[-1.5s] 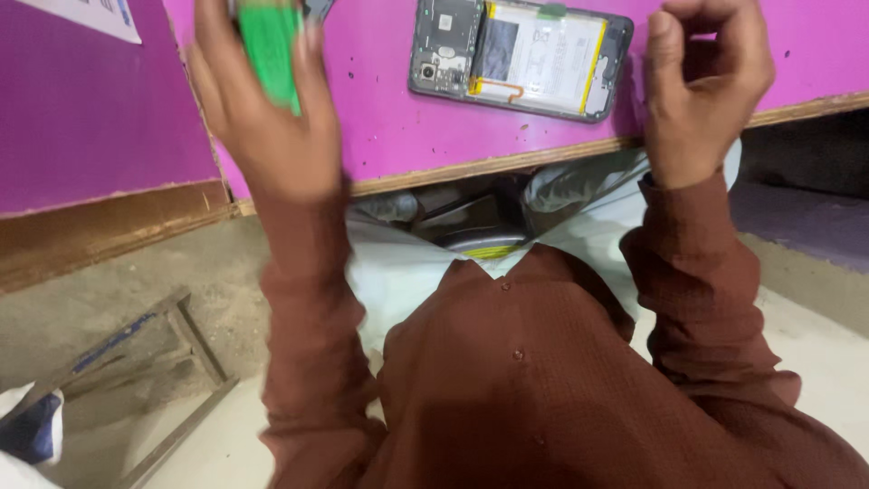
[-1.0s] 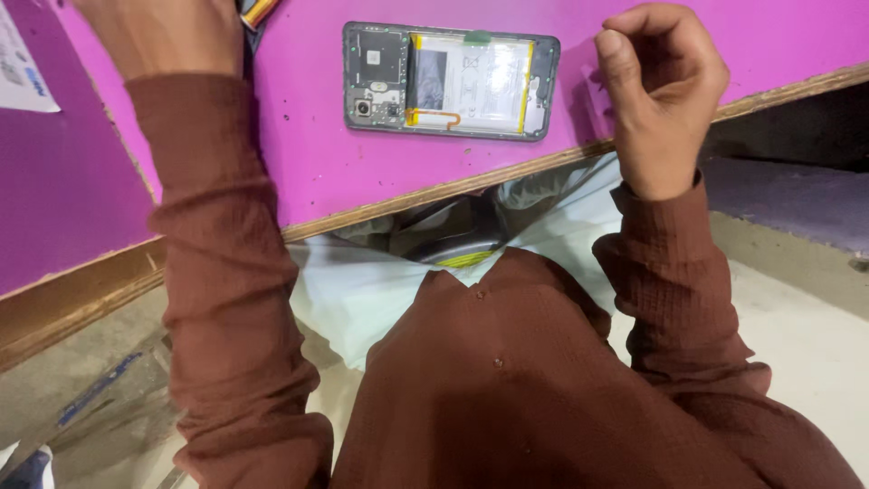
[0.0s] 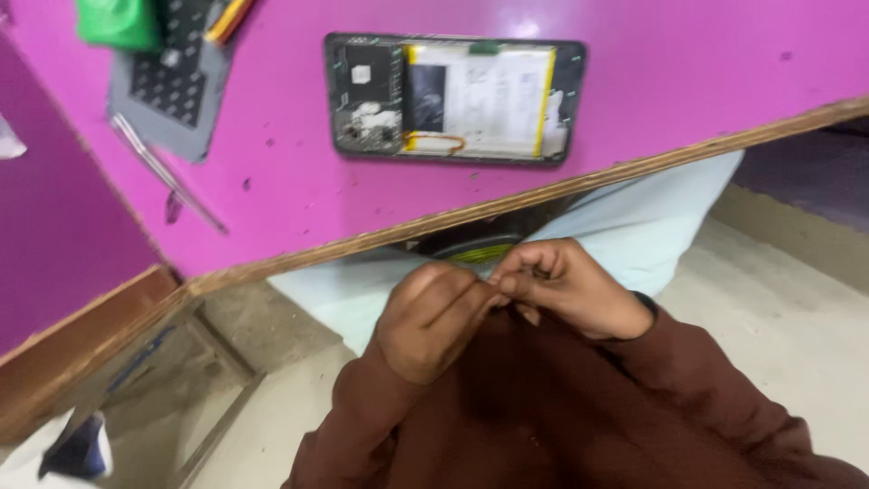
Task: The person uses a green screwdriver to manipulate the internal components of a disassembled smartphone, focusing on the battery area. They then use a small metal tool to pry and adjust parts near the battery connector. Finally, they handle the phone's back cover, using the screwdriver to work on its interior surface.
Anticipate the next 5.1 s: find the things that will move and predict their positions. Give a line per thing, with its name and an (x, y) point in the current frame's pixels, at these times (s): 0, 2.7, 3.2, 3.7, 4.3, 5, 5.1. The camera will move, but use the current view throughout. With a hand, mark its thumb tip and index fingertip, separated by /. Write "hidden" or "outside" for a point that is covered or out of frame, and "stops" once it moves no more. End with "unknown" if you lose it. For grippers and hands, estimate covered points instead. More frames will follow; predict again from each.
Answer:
left hand: (492, 297)/(490, 281) (328, 153)/(317, 152) (327, 145)/(317, 140) (324, 126)/(313, 124) (348, 151)/(342, 161) (415, 121)/(399, 112) (461, 103)/(447, 93)
right hand: (501, 281)/(491, 289) (541, 200)/(577, 100) unknown

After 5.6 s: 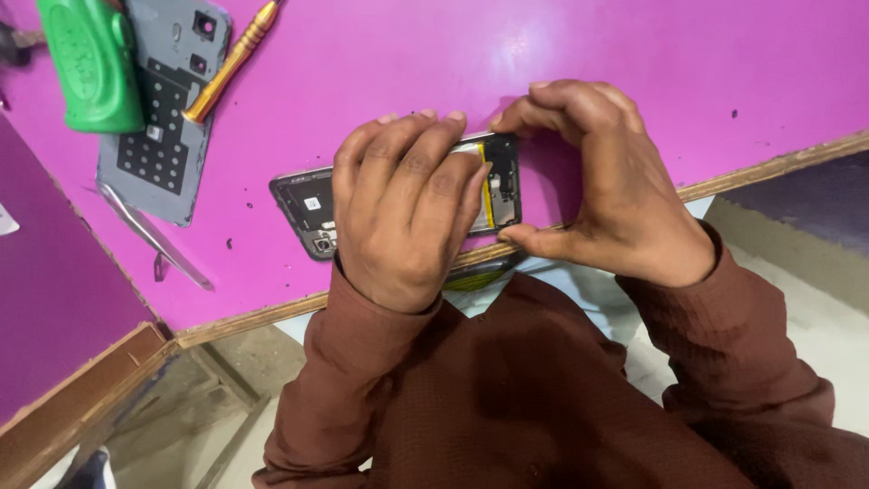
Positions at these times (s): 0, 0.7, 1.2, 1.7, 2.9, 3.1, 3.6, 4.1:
left hand: (474, 165)/(464, 149) (491, 162)/(480, 152) (495, 158)/(483, 147) (491, 158)/(480, 150) (483, 149)/(472, 136) (486, 146)/(473, 137) (486, 149)/(470, 135) (510, 165)/(475, 136)
right hand: (503, 236)/(539, 93) (502, 240)/(546, 107) (504, 244)/(548, 103) (501, 244)/(546, 105) (497, 242)/(536, 109) (499, 244)/(538, 112) (496, 246)/(536, 109) (499, 245)/(532, 108)

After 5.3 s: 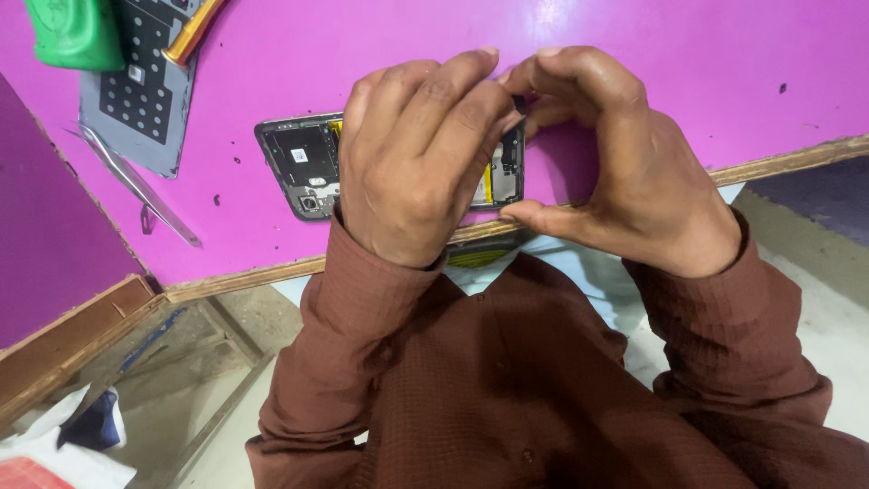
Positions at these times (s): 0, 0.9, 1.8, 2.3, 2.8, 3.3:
left hand: (509, 114)/(497, 86) (496, 106)/(467, 95) (495, 103)/(476, 87) (466, 120)/(469, 73) (464, 130)/(480, 73) (459, 137)/(474, 81)
right hand: (500, 213)/(549, 54) (493, 226)/(532, 59) stops

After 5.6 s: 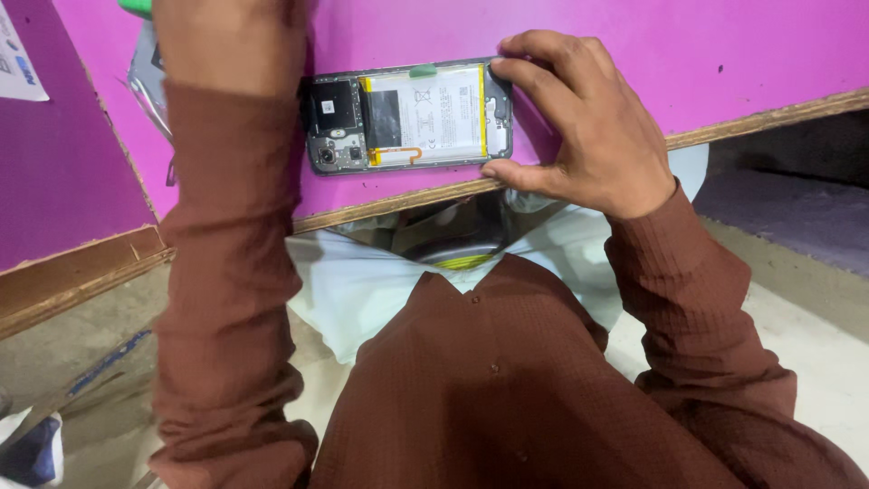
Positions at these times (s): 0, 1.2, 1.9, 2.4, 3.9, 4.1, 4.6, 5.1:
gold precision screwdriver: hidden (433, 103) (435, 104) (432, 107) (480, 29) (469, 27) (469, 29) (461, 23)

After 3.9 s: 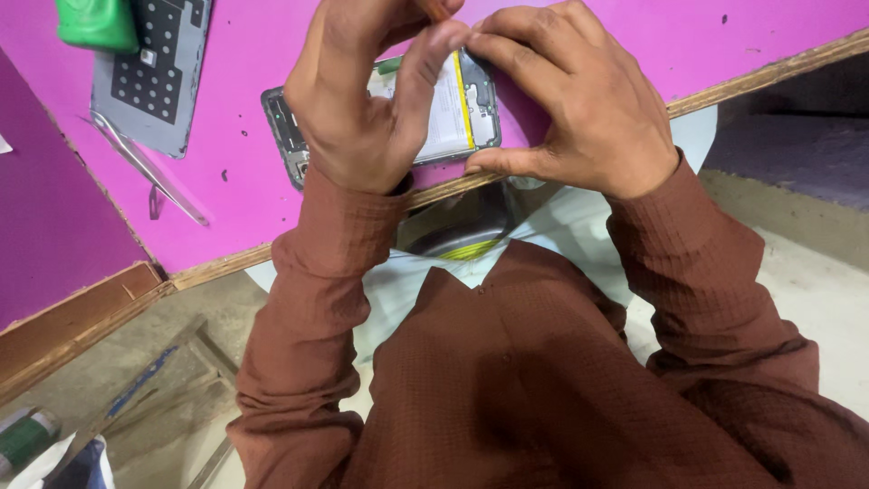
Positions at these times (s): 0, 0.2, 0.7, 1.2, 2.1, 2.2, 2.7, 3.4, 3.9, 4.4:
gold precision screwdriver: (434, 9) (423, 9) (424, 11) (414, 6) (431, 20) (415, 15) (379, 14) (377, 15) (381, 15) (384, 16)
left hand: (456, 26)/outside (455, 30)/outside (458, 34)/outside (438, 23)/outside (445, 37)/outside (434, 31)/outside (412, 38)/outside (408, 34)/outside stops
right hand: (470, 170)/(480, 42) (470, 169)/(481, 43) (471, 167)/(481, 42) (471, 169)/(483, 41) (471, 166)/(482, 38) (471, 167)/(481, 40) (472, 153)/(485, 51) (476, 147)/(493, 48) (475, 143)/(484, 71) (473, 144)/(483, 68)

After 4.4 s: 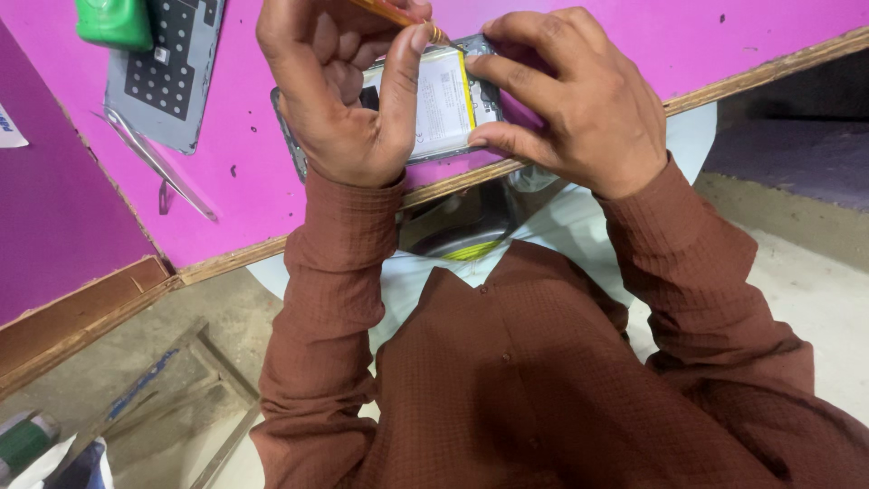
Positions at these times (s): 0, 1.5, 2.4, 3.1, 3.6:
gold precision screwdriver: (395, 14) (398, 16) (410, 21) stops
right hand: (477, 142)/(487, 68) (475, 144)/(487, 54) stops

